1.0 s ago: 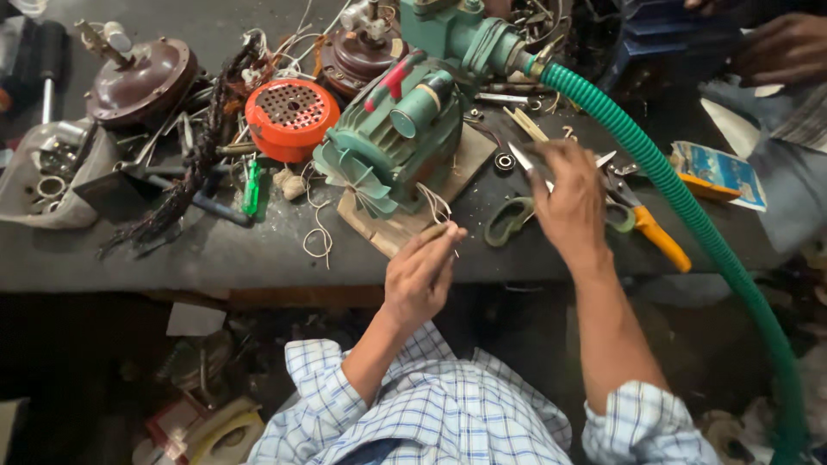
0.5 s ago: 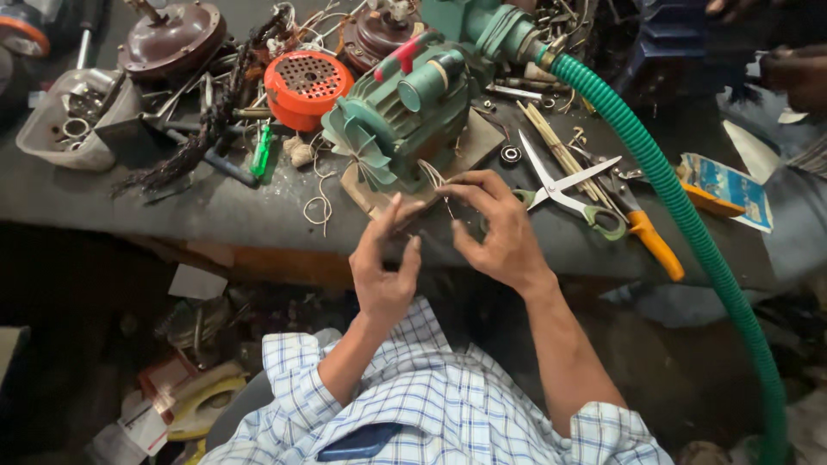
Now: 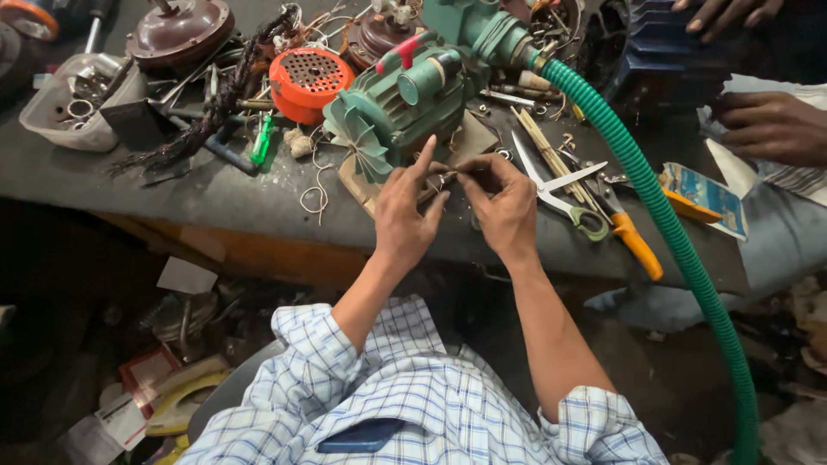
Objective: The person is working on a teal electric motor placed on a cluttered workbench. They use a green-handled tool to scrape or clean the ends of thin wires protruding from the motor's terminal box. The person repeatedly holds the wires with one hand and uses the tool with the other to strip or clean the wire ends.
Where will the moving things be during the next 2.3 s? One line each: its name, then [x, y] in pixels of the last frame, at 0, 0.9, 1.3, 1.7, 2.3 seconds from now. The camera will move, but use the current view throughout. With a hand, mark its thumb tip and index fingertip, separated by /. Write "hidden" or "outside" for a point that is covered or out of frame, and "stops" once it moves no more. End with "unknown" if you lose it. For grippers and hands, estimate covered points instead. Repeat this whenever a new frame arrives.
thin white motor lead wires: [442, 176] [437, 168] [427, 172] [427, 168] [445, 161]
left hand: [446, 196]/[432, 135] [406, 204]/[398, 166] [410, 199]/[397, 151] [419, 194]/[410, 143] [445, 168]/[444, 112]
right hand: [461, 177]/[463, 169] [489, 158]/[497, 150] [450, 199]/[445, 182] [445, 179]/[449, 171] [458, 169]/[462, 162]

